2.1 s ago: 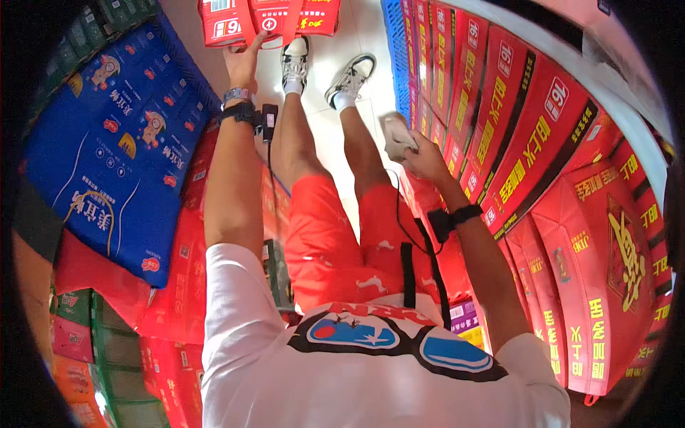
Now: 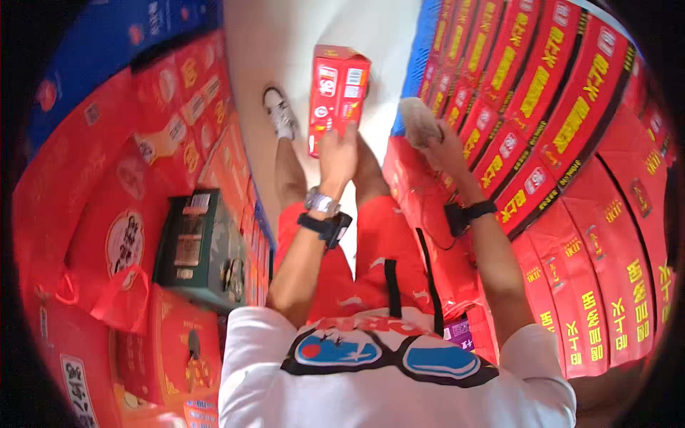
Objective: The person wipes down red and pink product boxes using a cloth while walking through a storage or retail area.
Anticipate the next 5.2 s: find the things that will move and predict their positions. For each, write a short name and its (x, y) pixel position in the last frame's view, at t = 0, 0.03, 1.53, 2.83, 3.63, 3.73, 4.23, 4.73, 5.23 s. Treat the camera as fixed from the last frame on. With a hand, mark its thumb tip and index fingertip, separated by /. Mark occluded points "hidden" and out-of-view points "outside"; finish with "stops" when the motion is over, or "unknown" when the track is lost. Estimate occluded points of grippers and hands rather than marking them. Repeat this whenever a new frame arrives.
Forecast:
red drink gift box with handles: (338, 96) (322, 98) (271, 116) (257, 98) (261, 94) (259, 93) (269, 79) (273, 59) (289, 46)
beige cleaning cloth: (418, 121) (411, 121) (335, 63) (300, 68) (299, 66) (299, 74) (298, 65) (296, 70) (305, 48)
left hand: (346, 121)/(343, 139) (341, 125)/(338, 143) (311, 115)/(315, 96) (322, 115)/(329, 107) (323, 111)/(328, 103) (321, 113)/(326, 101) (313, 113)/(323, 96) (307, 107)/(319, 94) (314, 106)/(324, 95)
right hand: (424, 133)/(427, 117) (419, 132)/(421, 116) (339, 66)/(340, 56) (308, 78)/(301, 72) (306, 74)/(308, 61) (306, 80)/(306, 68) (300, 66)/(299, 64) (309, 77)/(297, 73) (302, 56)/(295, 51)

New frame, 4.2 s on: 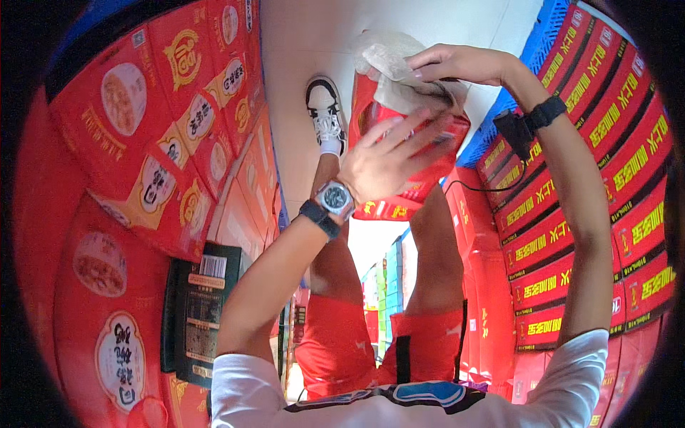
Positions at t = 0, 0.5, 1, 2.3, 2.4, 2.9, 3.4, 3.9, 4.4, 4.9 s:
red drink gift box with handles: (405, 139) (406, 139) (413, 110) (406, 113) (405, 114) (413, 121) (407, 128) (408, 130) (411, 124) (409, 117)
beige cleaning cloth: (401, 70) (393, 75) (393, 34) (428, 40) (435, 51) (439, 62) (473, 89) (442, 66) (425, 64) (409, 41)
left hand: (416, 167)/(442, 145) (412, 158)/(438, 141) (423, 159)/(445, 144) (419, 162)/(438, 146) (418, 162)/(437, 143) (433, 166)/(443, 141) (429, 183)/(437, 138) (423, 169)/(439, 141) stops
right hand: (411, 74)/(399, 66) (417, 96)/(394, 82) (389, 45)/(375, 34) (440, 47)/(437, 47) (445, 55)/(439, 56) (436, 70)/(428, 68) (504, 110)/(489, 96) (462, 91)/(444, 76) (440, 112)/(422, 68) (413, 46)/(401, 53)

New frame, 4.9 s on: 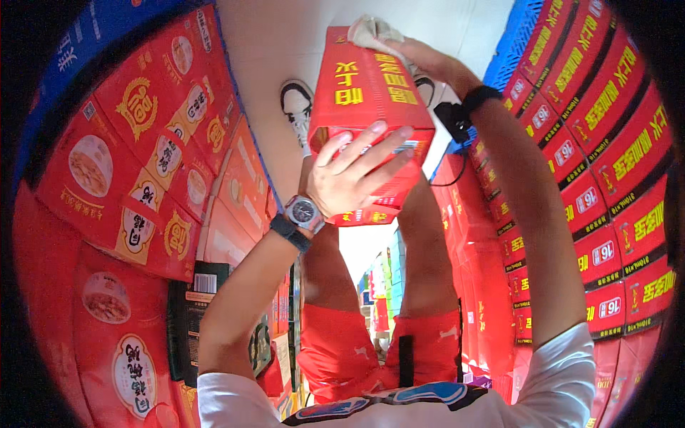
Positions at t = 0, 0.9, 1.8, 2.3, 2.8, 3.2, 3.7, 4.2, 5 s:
red drink gift box with handles: (369, 126) (367, 130) (386, 146) (382, 160) (378, 157) (366, 167) (378, 169) (374, 162) (385, 164)
beige cleaning cloth: (375, 35) (410, 124) (401, 175) (409, 153) (389, 149) (378, 147) (409, 182) (388, 167) (394, 187)
left hand: (388, 178)/(407, 152) (382, 179)/(391, 147) (380, 170)/(388, 141) (384, 169)/(393, 139) (401, 183)/(402, 142) (370, 172)/(381, 141) (383, 167)/(398, 142) (385, 177)/(389, 142) (383, 171)/(398, 143)
right hand: (378, 41)/(369, 50) (402, 129)/(386, 118) (395, 212)/(403, 187) (414, 166)/(414, 129) (397, 79)/(387, 73) (383, 148)/(379, 127) (413, 186)/(408, 167) (388, 168)/(384, 151) (392, 185)/(379, 182)

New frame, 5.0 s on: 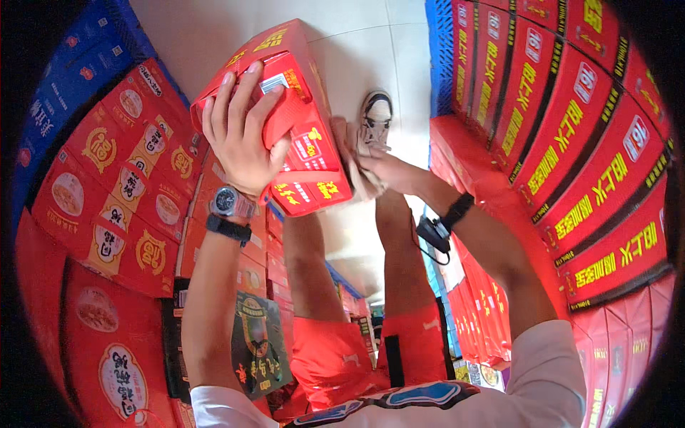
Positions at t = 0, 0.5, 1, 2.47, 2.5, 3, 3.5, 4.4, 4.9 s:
red drink gift box with handles: (280, 116) (266, 154) (210, 233) (235, 170) (235, 172) (242, 168) (245, 159) (230, 128) (223, 148)
beige cleaning cloth: (356, 158) (375, 140) (197, 264) (204, 250) (205, 251) (189, 243) (199, 208) (249, 79) (262, 134)
left hand: (285, 125)/(279, 87) (284, 140)/(267, 90) (204, 266)/(197, 244) (184, 265)/(200, 231) (185, 265)/(202, 231) (170, 269)/(174, 242) (190, 209)/(190, 194) (238, 54)/(263, 48) (256, 131)/(276, 127)
right hand: (350, 154)/(341, 159) (387, 149)/(383, 130) (251, 312)/(210, 268) (225, 167)/(207, 167) (224, 166)/(207, 167) (241, 150)/(259, 145) (235, 104)/(236, 90) (224, 97)/(209, 77) (206, 115)/(203, 86)

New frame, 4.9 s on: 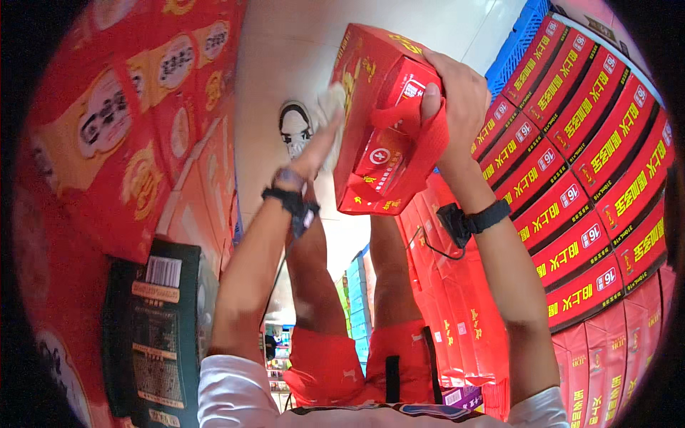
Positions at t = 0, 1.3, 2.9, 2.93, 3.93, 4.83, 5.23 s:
red drink gift box with handles: (387, 118) (405, 117) (429, 146) (428, 147) (506, 228) (482, 200) (506, 220)
beige cleaning cloth: (331, 116) (331, 118) (299, 130) (286, 121) (513, 239) (493, 270) (498, 298)
left hand: (341, 112)/(338, 117) (341, 92)/(339, 105) (281, 129)/(298, 118) (280, 128)/(293, 114) (479, 236)/(473, 186) (457, 227)/(443, 235) (475, 230)/(464, 235)
right hand: (426, 84)/(429, 56) (426, 85)/(432, 61) (454, 96)/(456, 66) (451, 99)/(455, 67) (524, 238)/(519, 225) (491, 272)/(488, 259) (492, 309)/(497, 292)

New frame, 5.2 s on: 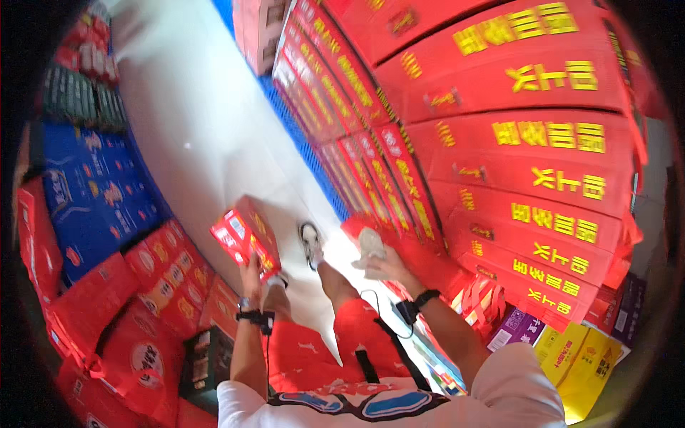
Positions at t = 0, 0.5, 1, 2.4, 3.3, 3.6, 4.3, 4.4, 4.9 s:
red drink gift box with handles: (246, 238) (273, 277) hidden hidden hidden hidden hidden hidden hidden
beige cleaning cloth: (370, 249) (382, 269) (422, 294) hidden outside outside outside outside outside
left hand: (254, 250)/(260, 255) (296, 274)/(285, 293) unknown
right hand: (369, 260)/(369, 247) (386, 284)/(383, 261) (430, 313)/(416, 296) unknown

